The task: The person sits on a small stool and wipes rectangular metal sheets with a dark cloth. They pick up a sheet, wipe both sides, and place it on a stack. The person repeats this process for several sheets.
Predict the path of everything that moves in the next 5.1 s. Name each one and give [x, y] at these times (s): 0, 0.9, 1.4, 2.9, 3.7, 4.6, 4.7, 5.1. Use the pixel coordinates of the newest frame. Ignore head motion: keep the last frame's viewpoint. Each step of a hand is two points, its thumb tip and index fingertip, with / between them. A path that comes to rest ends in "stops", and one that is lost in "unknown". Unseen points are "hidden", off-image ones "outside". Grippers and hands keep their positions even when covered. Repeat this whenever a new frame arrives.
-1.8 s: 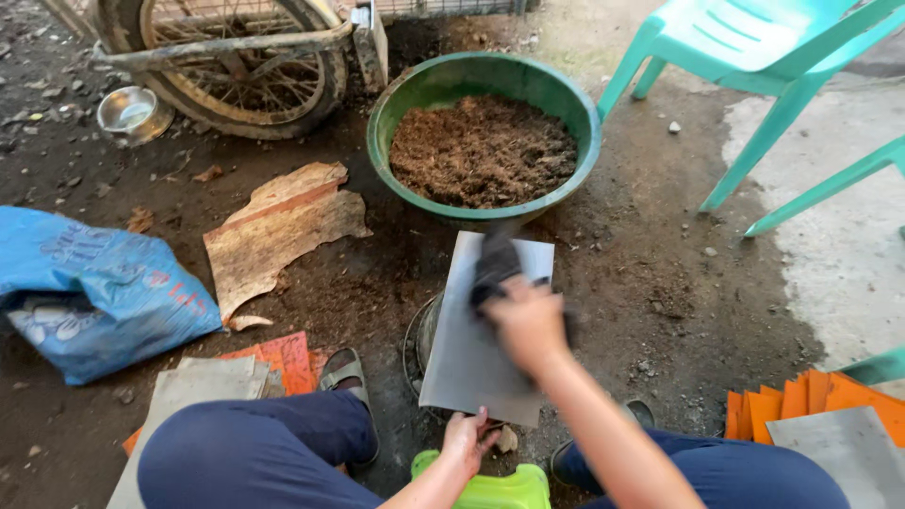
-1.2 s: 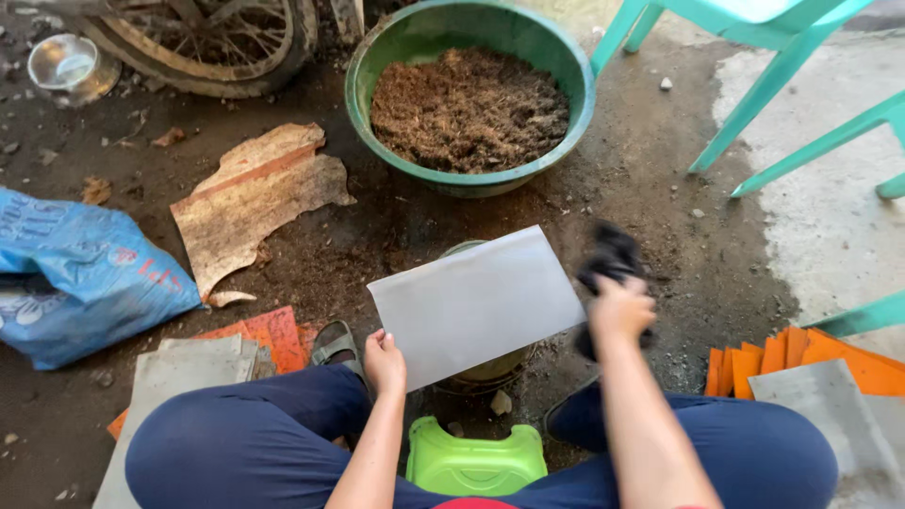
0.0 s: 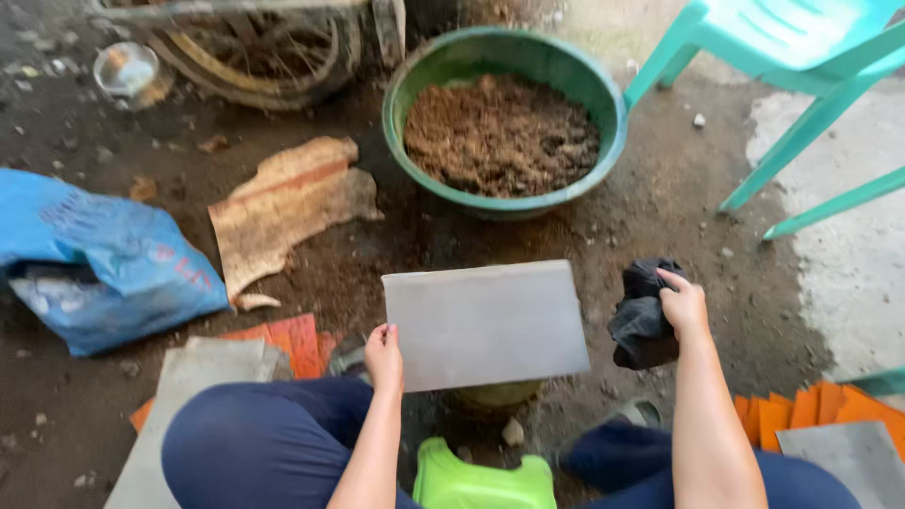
dark cloth: [643, 315] [666, 323] [618, 315] [705, 221] [546, 320] [584, 267] [602, 285] [571, 314]
gray metal sheet: [485, 325] [504, 303] [493, 278] [523, 255] [484, 266] [451, 270] stops
left hand: [393, 312]/[396, 312] [400, 273]/[400, 264] [387, 274]/[386, 266] [454, 215]/[435, 202] [541, 185]/[535, 171] [358, 259]/[355, 253] [357, 259]/[352, 249] [345, 254]/[340, 246]
right hand: [660, 287]/[650, 259] [682, 303]/[675, 277] [639, 276]/[623, 253] [706, 186]/[688, 157] [558, 289]/[549, 270] [616, 252]/[610, 226] [631, 250]/[628, 223] [595, 281]/[585, 260]

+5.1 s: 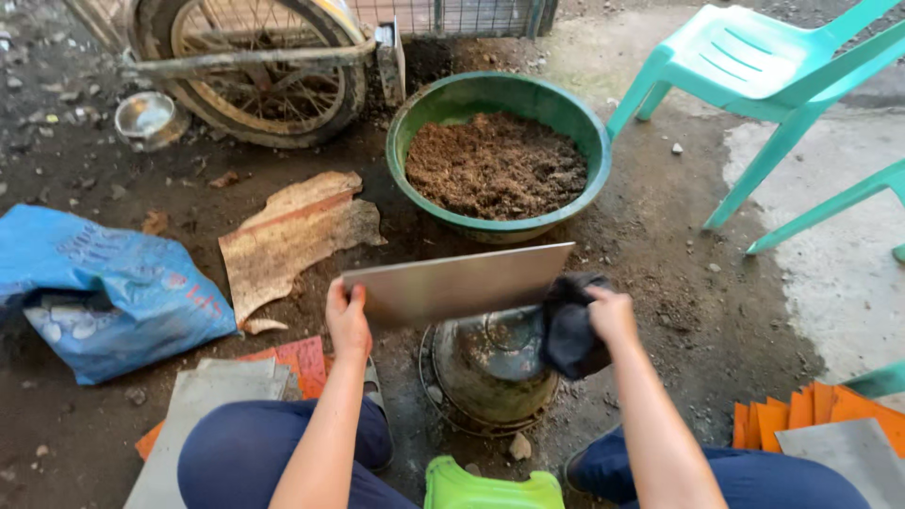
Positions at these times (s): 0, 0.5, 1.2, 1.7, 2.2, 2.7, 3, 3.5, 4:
dark cloth: [571, 327] [650, 346] [455, 327] [675, 350] [632, 327] [634, 328] [615, 304] [502, 341] [644, 297]
gray metal sheet: [455, 286] [517, 334] [517, 340] [499, 350] [498, 350] [517, 359] [503, 364] [505, 360] [485, 350]
left hand: [359, 273]/[354, 266] [441, 377]/[474, 377] [424, 341]/[428, 339] [428, 330]/[421, 324] [523, 398]/[516, 399] [467, 354]/[460, 345] [404, 348]/[375, 355] [440, 376]/[439, 373] [402, 339]/[408, 352]
right hand: [592, 293]/[582, 275] [671, 321]/[670, 293] [433, 353]/[423, 341] [659, 320]/[655, 311] [657, 301]/[654, 276] [656, 303]/[651, 279] [630, 295]/[622, 269] [488, 359]/[477, 350] [641, 275]/[630, 263]

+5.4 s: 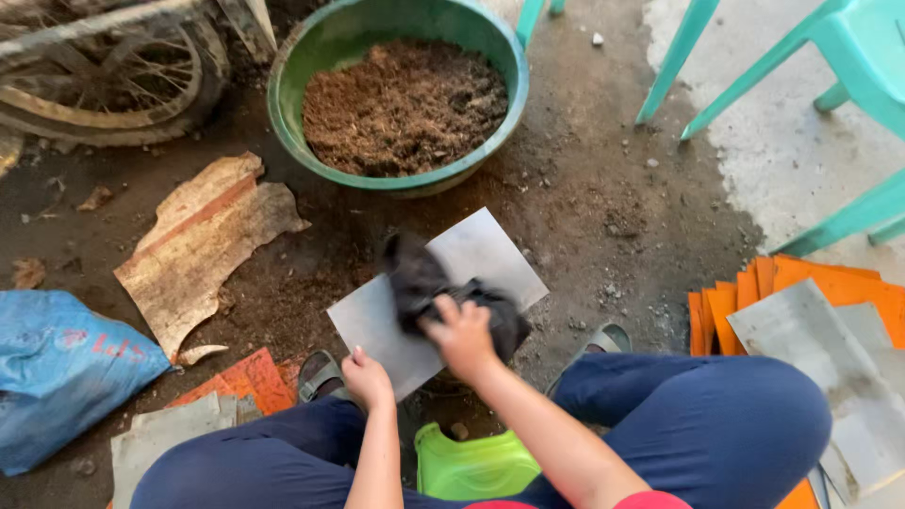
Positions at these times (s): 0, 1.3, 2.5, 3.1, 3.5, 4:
dark cloth: [445, 297] [587, 239] [540, 288] [515, 259] [418, 268] [438, 258]
gray metal sheet: [438, 303] [438, 304] [815, 265] outside outside [883, 429]
left hand: [349, 334]/[352, 343] [347, 333]/[348, 348] [713, 192]/[699, 191] [631, 221]/[641, 185] [381, 264]/[364, 222] [477, 258]/[475, 214]
right hand: [441, 331]/[423, 320] [556, 211]/[575, 204] [602, 271]/[610, 251] [562, 233]/[575, 209] [450, 277]/[445, 239] outside

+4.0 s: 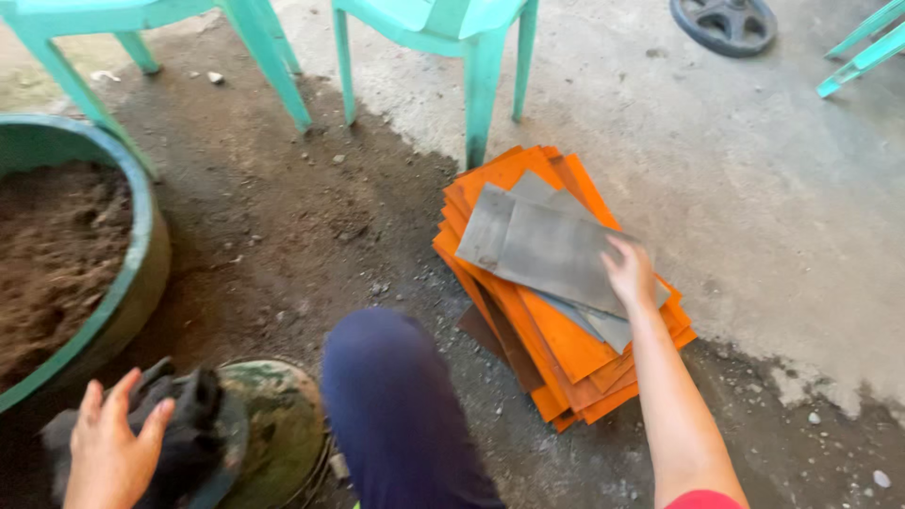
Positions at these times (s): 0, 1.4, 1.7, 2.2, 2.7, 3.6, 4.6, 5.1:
dark cloth: [163, 431] [163, 431] [163, 431] [163, 431] [163, 431] [163, 431] [140, 439] [157, 423]
gray metal sheet: [573, 259] [584, 271] [565, 285] [563, 273] [554, 269] [350, 336] stops
stack of gray metal sheets: [552, 257] [562, 260] [554, 267] [548, 262] [543, 268] [414, 276] stops
left hand: [176, 393]/[135, 353] [502, 263]/[465, 254] [505, 269]/[475, 255] [570, 306]/[519, 309] [544, 297]/[508, 289] [492, 156]/[473, 105] outside outside
right hand: [595, 246]/[604, 224] [630, 265]/[659, 256] [604, 296]/[639, 292] [589, 267]/[622, 261] [582, 284]/[612, 265] [541, 234]/[549, 191] [143, 487]/[73, 466] [182, 472]/[119, 439]

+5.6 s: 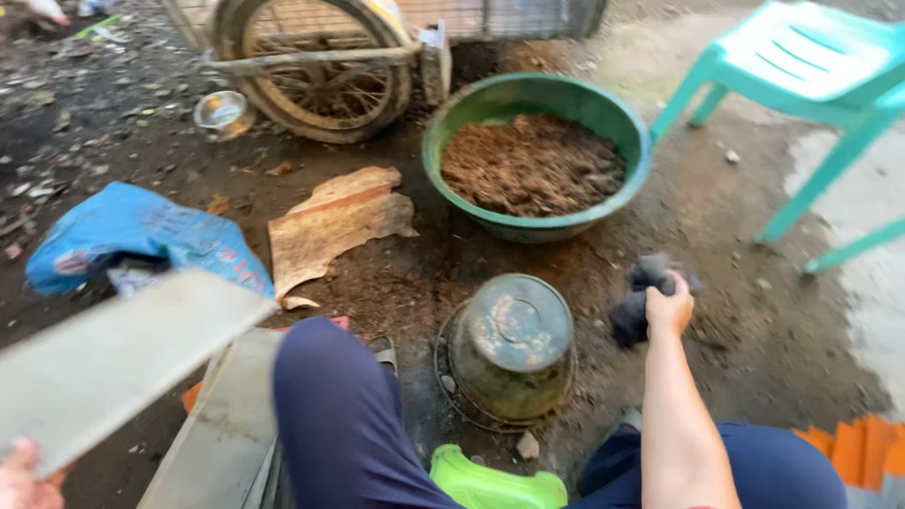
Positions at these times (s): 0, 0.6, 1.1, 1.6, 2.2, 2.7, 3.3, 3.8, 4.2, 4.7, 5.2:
dark cloth: [643, 300] [637, 270] [452, 325] [648, 297] [531, 315] [677, 317] [589, 346] [656, 334] [522, 309] [552, 279] [568, 261]
gray metal sheet: [120, 368] [484, 307] [513, 320] [504, 326] [496, 335] [508, 333] [501, 324] [509, 325] [497, 329] [495, 348] [488, 337]
left hand: [61, 405]/[54, 396] [418, 321]/[413, 310] [427, 343]/[425, 325] [430, 328]/[431, 330] [429, 336]/[434, 340] [418, 293]/[391, 288] [460, 303]/[425, 279] [493, 388]/[460, 343] [462, 356]/[448, 357] [453, 370]/[444, 367] [426, 329]/[417, 330]
right hand: [643, 283]/[646, 255] [655, 277]/[662, 236] [426, 354]/[428, 311] [640, 283]/[646, 256] [529, 347]/[515, 322] [675, 306]/[681, 274] [577, 364]/[569, 339] [663, 325]/[666, 292] [539, 337]/[514, 310] [550, 299]/[532, 280] [566, 291]/[551, 278]

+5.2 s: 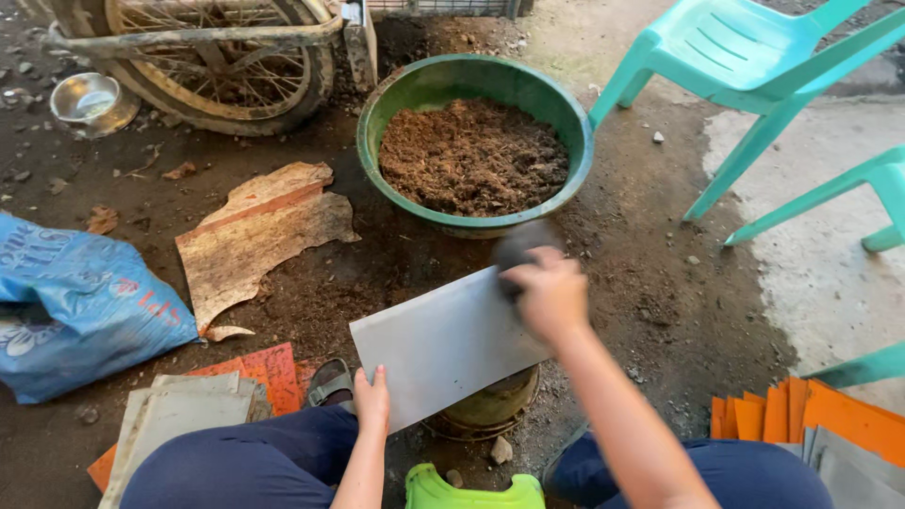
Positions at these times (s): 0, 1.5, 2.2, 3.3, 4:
dark cloth: [526, 262] [605, 339] [606, 350] [446, 349] [592, 265]
gray metal sheet: [450, 346] [456, 336] [453, 327] [481, 345] [470, 344]
left hand: [383, 348]/[372, 348] [369, 327]/[372, 327] [416, 414]/[445, 403] [423, 388]/[422, 382] [321, 343]/[364, 318]
right hand: [528, 295]/[512, 282] [610, 330]/[602, 307] [619, 331]/[625, 297] [429, 385]/[414, 365] [615, 280]/[608, 247]

